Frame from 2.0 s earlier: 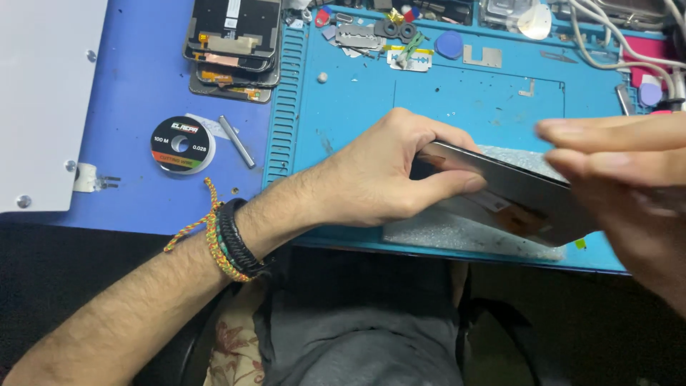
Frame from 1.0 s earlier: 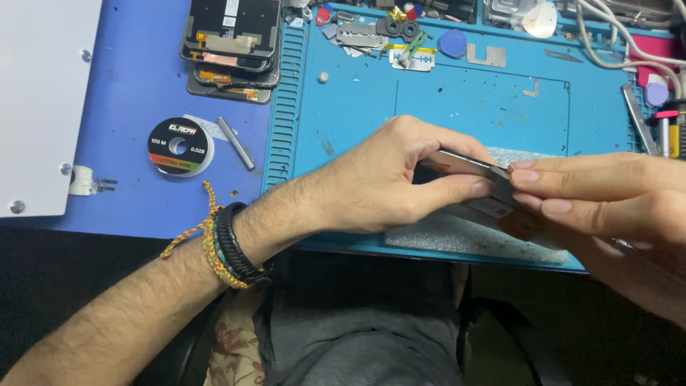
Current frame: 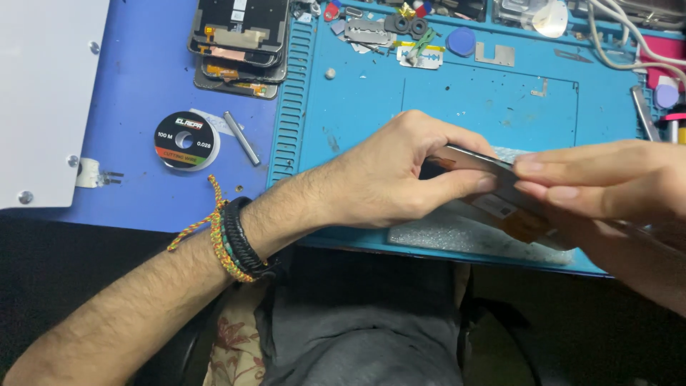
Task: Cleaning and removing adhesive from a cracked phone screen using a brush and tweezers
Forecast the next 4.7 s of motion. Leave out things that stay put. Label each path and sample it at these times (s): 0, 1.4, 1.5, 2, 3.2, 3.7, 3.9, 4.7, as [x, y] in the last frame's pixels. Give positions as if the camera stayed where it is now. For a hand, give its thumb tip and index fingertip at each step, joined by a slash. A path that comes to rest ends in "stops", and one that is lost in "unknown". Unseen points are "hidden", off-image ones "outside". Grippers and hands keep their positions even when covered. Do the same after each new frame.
cracked phone screen: [509, 204] [506, 206] [519, 206] [545, 206] [550, 190] [567, 168] [519, 238] [501, 273]
metal pry tool: [627, 228] [612, 228] [610, 231] [605, 247] hidden [648, 174] [579, 247] [667, 197]
left hand: [494, 186]/[504, 189] [488, 184]/[504, 193] [495, 189]/[501, 198] [504, 187]/[509, 184] [496, 186]/[527, 116] [682, 129]/outside [618, 194]/[617, 168] [528, 245]/[522, 226]
right hand: [555, 216]/[530, 188] [535, 231]/[528, 196] [602, 196]/[638, 173] [642, 343]/[623, 279] unknown

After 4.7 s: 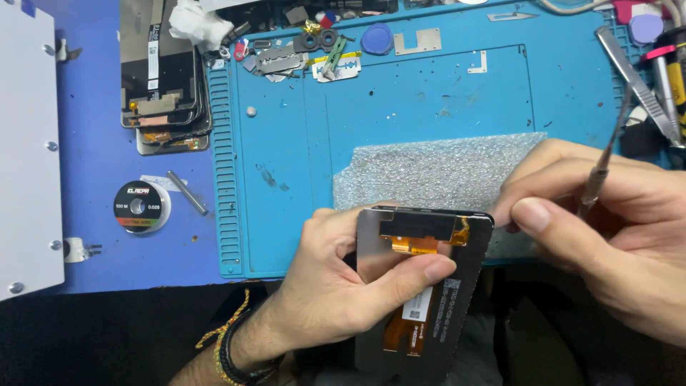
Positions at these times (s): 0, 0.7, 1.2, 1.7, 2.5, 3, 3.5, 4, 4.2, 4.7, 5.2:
cracked phone screen: [418, 300] [411, 310] [407, 314] [402, 330] outside [287, 355] [316, 353] outside hidden [430, 239] [470, 171]
metal pry tool: [594, 188] [520, 225] [476, 252] [421, 286] outside outside outside outside outside outside hidden
left hand: [445, 265]/[441, 243] [449, 287]/[452, 260] [444, 294]/[451, 271] [448, 304]/[407, 305] outside/[523, 318] [316, 267]/[306, 233] [338, 257]/[284, 219] [363, 326]/[265, 291] unknown
right hand: [517, 202]/[492, 220] [499, 227]/[500, 244] unknown

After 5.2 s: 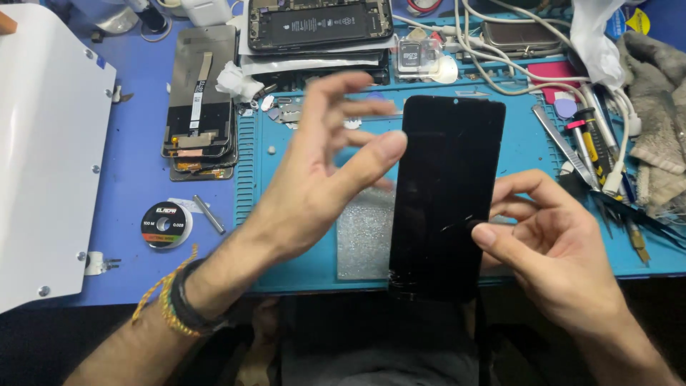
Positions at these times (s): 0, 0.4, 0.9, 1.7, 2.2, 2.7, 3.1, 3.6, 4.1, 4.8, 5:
cracked phone screen: [445, 198] [414, 228] [396, 228] [398, 236] [397, 236] [402, 238] [396, 239] [392, 231] [397, 240] stops
left hand: [396, 146]/[372, 82] [418, 176]/[416, 149] [408, 192]/[417, 173] [407, 195]/[415, 174] [408, 195]/[417, 178] [408, 194]/[399, 143] [406, 191]/[399, 138] [406, 185]/[398, 133] [406, 190]/[398, 136] [408, 194]/[398, 130] [408, 194]/[407, 147]
right hand: [478, 230]/[488, 203] [459, 254]/[451, 200] [454, 179]/[446, 164] [443, 184]/[442, 165] [443, 183]/[443, 167] [449, 181]/[450, 164] [449, 177]/[452, 172] [459, 164]/[460, 157] [444, 181]/[443, 166] [444, 180]/[443, 150] [442, 189]/[442, 182]

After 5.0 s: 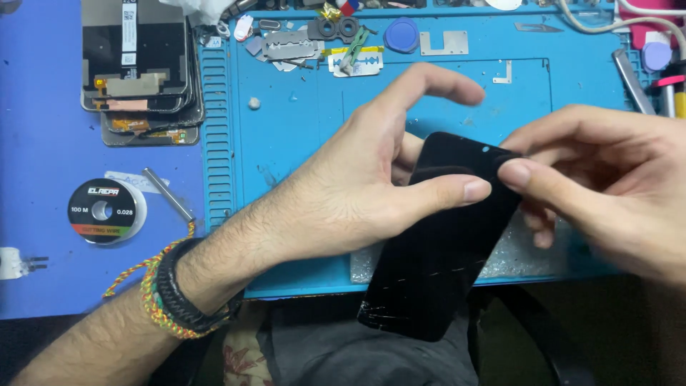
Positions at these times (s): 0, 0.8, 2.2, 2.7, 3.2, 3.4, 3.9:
cracked phone screen: [439, 238] [478, 242] hidden hidden [408, 128] [607, 266] [508, 315]
left hand: [483, 190]/[480, 112] [475, 149]/[495, 149] unknown
right hand: [501, 169]/[498, 158] [574, 166]/[586, 156] outside outside outside outside outside

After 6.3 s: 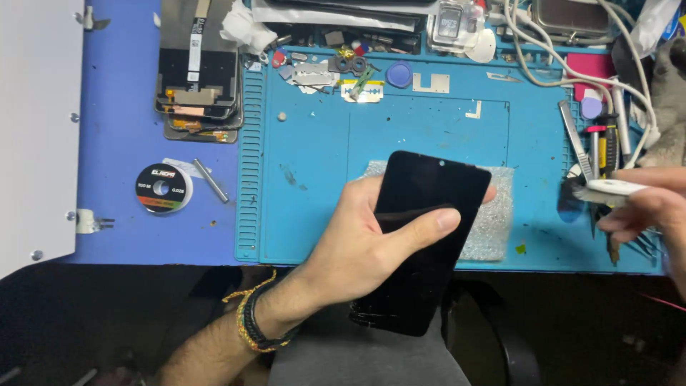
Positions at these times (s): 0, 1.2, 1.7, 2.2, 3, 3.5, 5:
cracked phone screen: [416, 244] [444, 297] [442, 299] [426, 300] [407, 303] [427, 318] [436, 322]
white toothbrush: [632, 190] [553, 249] [566, 224] [540, 204] [523, 232] [562, 252] [539, 266]
left hand: [457, 215]/[480, 190] [477, 285]/[494, 246] [482, 287]/[507, 256] [462, 283]/[483, 245] [442, 283]/[458, 240] [450, 299]/[482, 261] [485, 309]/[512, 257]
right hand: [642, 184]/[619, 172] [569, 231]/[549, 232] [591, 207]/[566, 204] [552, 189]/[535, 184] [534, 219]/[524, 216] [590, 232]/[567, 237] [550, 243]/[526, 253]

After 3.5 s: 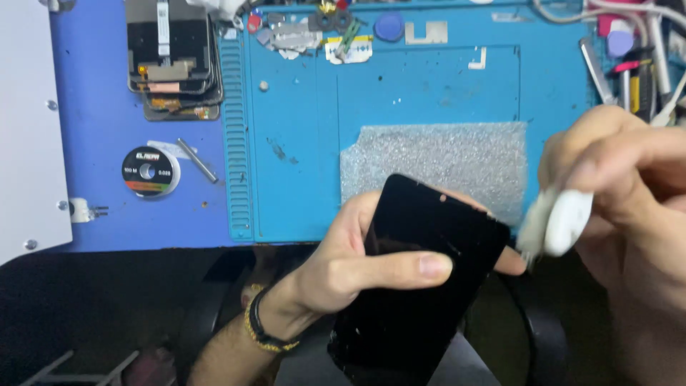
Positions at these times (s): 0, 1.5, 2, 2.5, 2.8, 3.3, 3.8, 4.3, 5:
cracked phone screen: [418, 287] [425, 290] [422, 290] [437, 307] [453, 268] [418, 153] [432, 207] [433, 226] [437, 270]
white toothbrush: [577, 204] [552, 225] [636, 143] [544, 191] [617, 144] [609, 248] [569, 246] [569, 212] [560, 248]
left hand: [440, 265]/[482, 222] [478, 272]/[514, 213] [447, 226]/[497, 162] [462, 245]/[460, 142] [378, 176]/[457, 125] [405, 192]/[429, 172] [443, 208]/[447, 196] [448, 230]/[462, 201] [443, 197]/[442, 218]
right hand: [611, 175]/[583, 185] [564, 197]/[537, 212] [670, 124]/[643, 121] [460, 200]/[468, 215] [526, 138]/[524, 154] [547, 236]/[556, 230] [513, 249]/[507, 253] [521, 214]/[506, 219] [504, 257]/[508, 276]

